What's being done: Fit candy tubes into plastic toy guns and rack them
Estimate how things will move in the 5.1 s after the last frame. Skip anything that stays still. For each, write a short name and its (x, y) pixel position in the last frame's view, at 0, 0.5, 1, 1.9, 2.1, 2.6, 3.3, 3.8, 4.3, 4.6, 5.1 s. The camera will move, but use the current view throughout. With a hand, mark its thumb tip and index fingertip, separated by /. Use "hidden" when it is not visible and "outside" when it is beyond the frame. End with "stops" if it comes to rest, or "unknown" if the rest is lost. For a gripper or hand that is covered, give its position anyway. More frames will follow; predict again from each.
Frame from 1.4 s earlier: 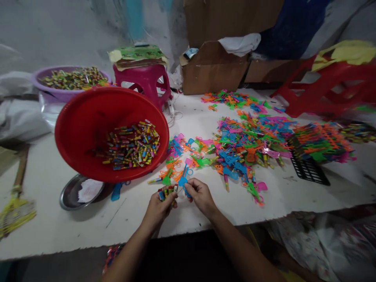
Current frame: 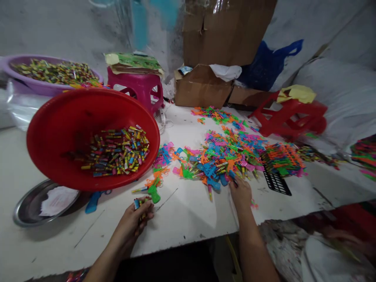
first handful of candy tubes: (142, 204) (144, 205) (148, 208) (154, 211) (158, 213) (166, 214) (137, 189) (156, 205) (145, 199) (140, 193) (141, 202)
blue toy gun with orange trigger: (175, 189) (175, 189) (175, 201) (171, 204) (173, 204) (180, 195) (176, 209) (174, 201) (194, 192) (216, 189) (216, 189)
green toy gun with orange trigger: (153, 192) (153, 192) (153, 192) (153, 192) (153, 192) (153, 192) (153, 192) (153, 192) (153, 192) (153, 192) (161, 190)
left hand: (152, 200)/(150, 199) (161, 201)/(153, 201) (161, 204)/(160, 199) (159, 207)/(161, 202) (160, 210)/(164, 203) (172, 213)/(175, 207) (150, 190)/(149, 184) (163, 203)/(164, 198) (152, 197)/(155, 191) (146, 193)/(144, 192) (152, 202)/(151, 192)
right hand: (231, 180)/(230, 174) (175, 195)/(170, 187) (167, 194)/(168, 201) (165, 197)/(163, 203) (167, 199)/(165, 203) (177, 188)/(176, 193) (171, 199)/(175, 209) (169, 194)/(169, 202) (193, 183)/(192, 193) (187, 182)/(187, 181) (161, 187)/(164, 193)

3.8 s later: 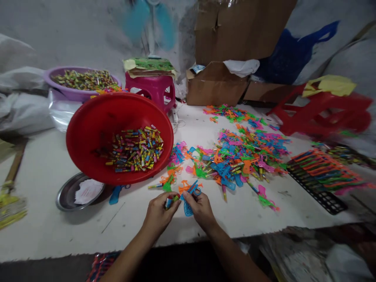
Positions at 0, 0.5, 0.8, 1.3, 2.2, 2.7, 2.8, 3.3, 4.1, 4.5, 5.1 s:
first handful of candy tubes: (172, 201) (161, 195) (156, 189) (158, 197) (164, 202) (157, 206) (156, 206) (154, 206) (160, 200) (155, 197) (163, 202)
blue toy gun with orange trigger: (189, 198) (209, 191) (232, 189) stops
green toy gun with orange trigger: (167, 186) (167, 186) (167, 186) (176, 187) (180, 187) (225, 169) hidden hidden hidden hidden hidden
orange toy gun with green trigger: hidden hidden hidden (171, 176) (171, 176) (171, 176) (171, 176) (178, 189) (179, 183) (178, 187) (178, 187)
left hand: (178, 200)/(179, 195) (167, 193)/(169, 188) (161, 189)/(159, 188) (168, 198)/(166, 189) (171, 202)/(173, 192) unknown
right hand: (184, 191)/(184, 199) (207, 182)/(207, 192) (201, 181)/(201, 180) (176, 184)/(178, 190) (179, 192)/(182, 200) (222, 169)/(226, 168) (210, 169)/(212, 165) (183, 187)/(178, 181) (176, 189)/(179, 199) (175, 192)/(179, 202) (175, 194)/(180, 205)

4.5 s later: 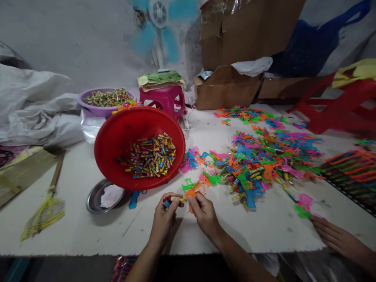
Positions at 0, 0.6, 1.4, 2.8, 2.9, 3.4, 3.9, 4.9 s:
first handful of candy tubes: (170, 203) (178, 209) (167, 214) (184, 205) (184, 205) (187, 206) (169, 210) (170, 207)
orange toy gun with green trigger: (192, 193) (192, 193) (244, 168) hidden hidden hidden hidden hidden
green toy gun with orange trigger: (214, 179) (214, 179) (214, 179) (196, 197) (196, 197) (195, 196) (223, 177) hidden
pink toy gun with green trigger: hidden hidden hidden (204, 176) (204, 176) (204, 176) (204, 176) (185, 195)
left hand: (177, 197)/(177, 196) (186, 205)/(189, 206) (174, 198)/(176, 198) (188, 204)/(191, 198) (189, 204)/(192, 198) (193, 207)/(197, 206) (173, 208)/(170, 192) (180, 198)/(178, 193)
right hand: (189, 198)/(194, 209) (190, 200)/(195, 212) (238, 171)/(246, 169) (195, 195)/(198, 202) (195, 195)/(198, 203) (195, 196)/(196, 203) (225, 173)/(223, 176) (195, 201)/(194, 196)

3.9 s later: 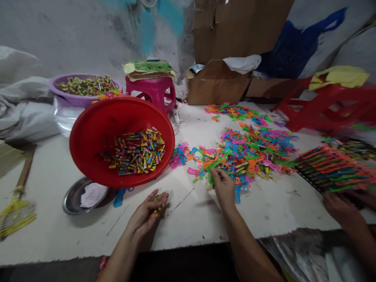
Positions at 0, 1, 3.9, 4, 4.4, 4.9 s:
first handful of candy tubes: (157, 206) (158, 203) hidden hidden (163, 207) (166, 199)
pink toy gun with green trigger: (193, 172) (174, 190) hidden hidden hidden hidden
left hand: (161, 204)/(158, 189) (169, 193)/(166, 189) (123, 232)/(133, 209) (135, 226)/(144, 206) (166, 208)/(167, 202) (167, 200)/(168, 196)
right hand: (213, 169)/(211, 171) (183, 196)/(183, 191) unknown

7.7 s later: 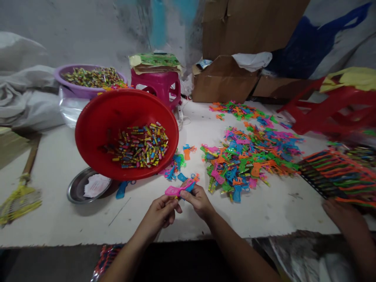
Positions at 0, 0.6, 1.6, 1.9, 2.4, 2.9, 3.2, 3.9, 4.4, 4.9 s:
pink and blue toy guns: (180, 190) (194, 188) hidden hidden hidden hidden hidden hidden hidden hidden
second handful of candy tubes: hidden hidden (141, 152) (155, 170) (174, 189) (171, 186) (164, 190) (160, 192) (163, 193) (167, 191)
blue toy gun with orange trigger: (183, 178) (183, 178) (183, 178) (183, 178) (183, 178) (183, 178) (183, 178) (181, 188) (182, 184) (184, 186)
left hand: (179, 198)/(180, 206) (178, 204)/(179, 196) (145, 157)/(146, 149) (158, 177)/(162, 167) (172, 193)/(158, 176) (177, 189)/(182, 188) (169, 186)/(171, 182) (170, 189)/(169, 187) (172, 191)/(172, 184) (177, 188)/(177, 188)
right hand: (182, 191)/(181, 195) (201, 186)/(200, 186) (198, 179)/(194, 173) (180, 179)/(179, 172) (173, 179)/(170, 180) (179, 184)/(177, 181) (177, 198)/(168, 192) (191, 184)/(186, 177) (190, 192)/(183, 190) (181, 185)/(179, 188)

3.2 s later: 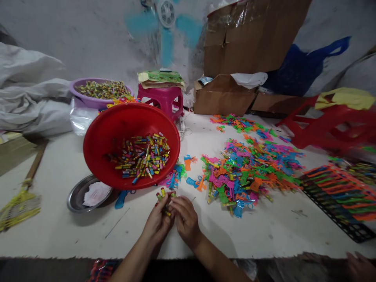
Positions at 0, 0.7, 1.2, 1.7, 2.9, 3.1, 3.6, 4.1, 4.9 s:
second handful of candy tubes: (164, 201) (160, 203) (163, 204) (167, 202) (158, 202) (159, 202) (160, 194) (168, 202) (172, 211)
blue toy gun with orange trigger: (193, 183) (181, 199) (183, 196) (184, 198) hidden hidden hidden hidden hidden
pink toy gun with blue trigger: hidden (166, 182) (166, 182) (166, 182) (166, 182) (168, 181) (176, 199) (180, 191) (180, 198)
left hand: (169, 197)/(171, 193) (170, 201)/(169, 197) (172, 203)/(172, 194) (177, 200)/(177, 199) (167, 199)/(164, 197) (169, 200)/(167, 201) (170, 192)/(168, 192) (177, 203)/(176, 197) (175, 214)/(179, 202)
right hand: (177, 210)/(168, 203) (191, 196)/(187, 188) (190, 204)/(183, 202) (182, 196)/(180, 199) (202, 174)/(204, 176) (170, 183)/(176, 183) (181, 198)/(186, 197) (184, 188)/(186, 197) (183, 196)/(186, 206)

